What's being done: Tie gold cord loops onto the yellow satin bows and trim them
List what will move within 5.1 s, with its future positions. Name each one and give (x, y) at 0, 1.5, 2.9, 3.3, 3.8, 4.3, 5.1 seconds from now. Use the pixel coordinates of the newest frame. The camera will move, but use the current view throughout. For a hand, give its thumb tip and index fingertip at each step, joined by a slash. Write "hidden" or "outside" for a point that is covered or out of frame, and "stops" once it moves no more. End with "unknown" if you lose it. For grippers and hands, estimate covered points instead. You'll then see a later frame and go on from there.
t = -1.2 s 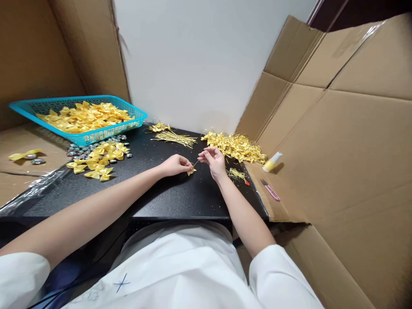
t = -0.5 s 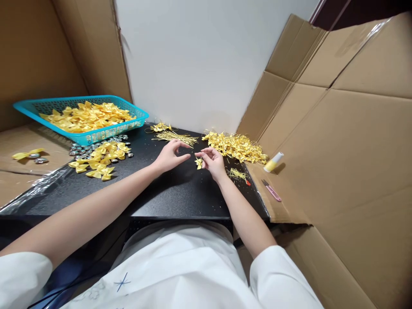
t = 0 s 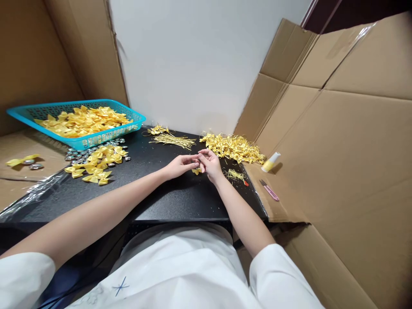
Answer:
yellow satin bow: (197, 171) (193, 171) (190, 173) (186, 172) (189, 168) (190, 170) (189, 172)
gold cord loop: (198, 160) (196, 163) (194, 168) (193, 165) stops
left hand: (200, 166)/(204, 164) (199, 177)/(194, 173) (196, 169)/(194, 172) (194, 168)/(191, 162) (193, 165)/(190, 164) (192, 167)/(192, 164) (190, 168)/(191, 170)
right hand: (198, 153)/(200, 154) (197, 154)/(199, 155) (194, 166)/(195, 169) (194, 165)/(195, 169) (195, 163)/(195, 166) stops

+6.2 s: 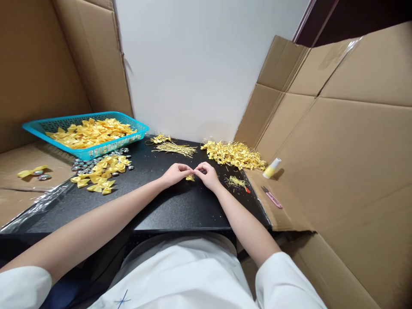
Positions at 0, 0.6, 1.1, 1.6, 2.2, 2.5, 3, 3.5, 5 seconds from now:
right hand: (194, 171)/(195, 173) (194, 170)/(195, 172) (195, 169)/(196, 171) (195, 168)/(196, 170) (196, 167)/(197, 169) (199, 164)/(199, 167) (197, 166)/(197, 168) (200, 164)/(200, 167) (201, 163)/(202, 165)

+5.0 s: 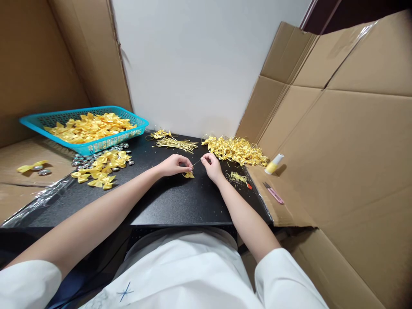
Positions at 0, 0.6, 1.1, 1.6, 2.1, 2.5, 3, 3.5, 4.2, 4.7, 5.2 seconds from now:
yellow satin bow: (189, 174) (188, 174) (189, 173) (194, 174) (193, 176) stops
pink thread snips: (274, 193) (274, 193) (274, 193) (274, 193) (271, 190) (272, 183) (206, 177) (204, 177) (204, 177) (204, 176) (263, 177)
left hand: (193, 170)/(191, 171) (192, 170)/(193, 167) (192, 169)/(192, 166) (196, 169)/(196, 167) (194, 174)/(195, 174) (194, 179)/(196, 174) (194, 180)/(199, 174) (194, 180)/(199, 175) (194, 180)/(199, 175) (195, 180)/(199, 175) (188, 174)/(194, 168)
right hand: (202, 158)/(202, 161) (203, 157)/(204, 160) (210, 154)/(209, 156) (223, 148)/(221, 148) (270, 189)/(275, 194) (273, 183)/(270, 186) (205, 176)/(208, 183) (204, 175)/(205, 182) (204, 175)/(205, 182) (204, 175)/(205, 181) (261, 176)/(264, 180)

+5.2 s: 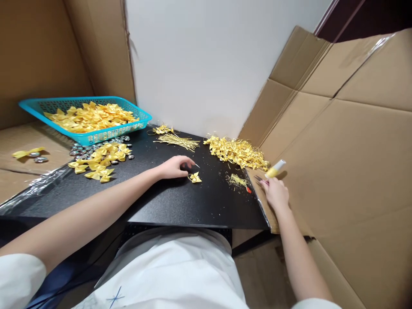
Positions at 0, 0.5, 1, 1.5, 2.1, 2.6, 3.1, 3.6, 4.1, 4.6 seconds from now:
yellow satin bow: (194, 178) (198, 181) (197, 170) (197, 168) (200, 163) (200, 167) (202, 167) (202, 164) stops
pink thread snips: (263, 182) (270, 190) stops
left hand: (189, 173)/(195, 167) (196, 180)/(195, 180) (195, 171)/(194, 173) (197, 167)/(193, 169) (200, 166)/(198, 166) (199, 168)/(200, 167) (198, 171)/(200, 175) (204, 169)/(200, 174) (204, 172)/(197, 177) (203, 170)/(197, 174)
right hand: (261, 180)/(264, 184) (196, 190)/(205, 187) (198, 171)/(199, 177) (200, 170)/(199, 175) (200, 174)/(200, 173) (206, 169)/(204, 170) stops

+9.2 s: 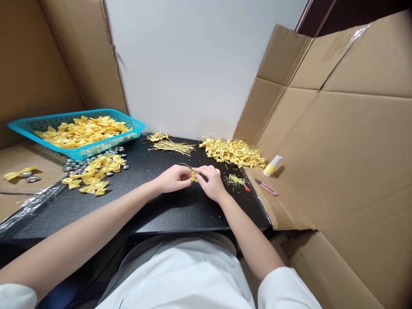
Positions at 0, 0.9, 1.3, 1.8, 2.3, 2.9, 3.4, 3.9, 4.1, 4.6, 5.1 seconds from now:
gold cord loop: hidden (197, 164) hidden hidden hidden hidden hidden (190, 164) (193, 165) (193, 172) (193, 179)
left hand: (193, 181)/(188, 184) (196, 172)/(189, 179) (194, 167)/(191, 175) (193, 172)/(196, 169) (194, 172)/(191, 174) (191, 166)/(188, 176) (195, 167)/(189, 176) (194, 173)/(196, 175) (195, 173)/(195, 169) (196, 170)/(194, 167) (195, 171)/(192, 171)
right hand: (197, 175)/(193, 172) (197, 172)/(200, 175) (198, 170)/(197, 178) (196, 174)/(196, 181) (196, 173)/(196, 181) (199, 174)/(199, 183) (198, 171)/(196, 181) (198, 175)/(193, 177) (199, 174)/(196, 173) (198, 173)/(202, 176) (200, 173)/(201, 176)

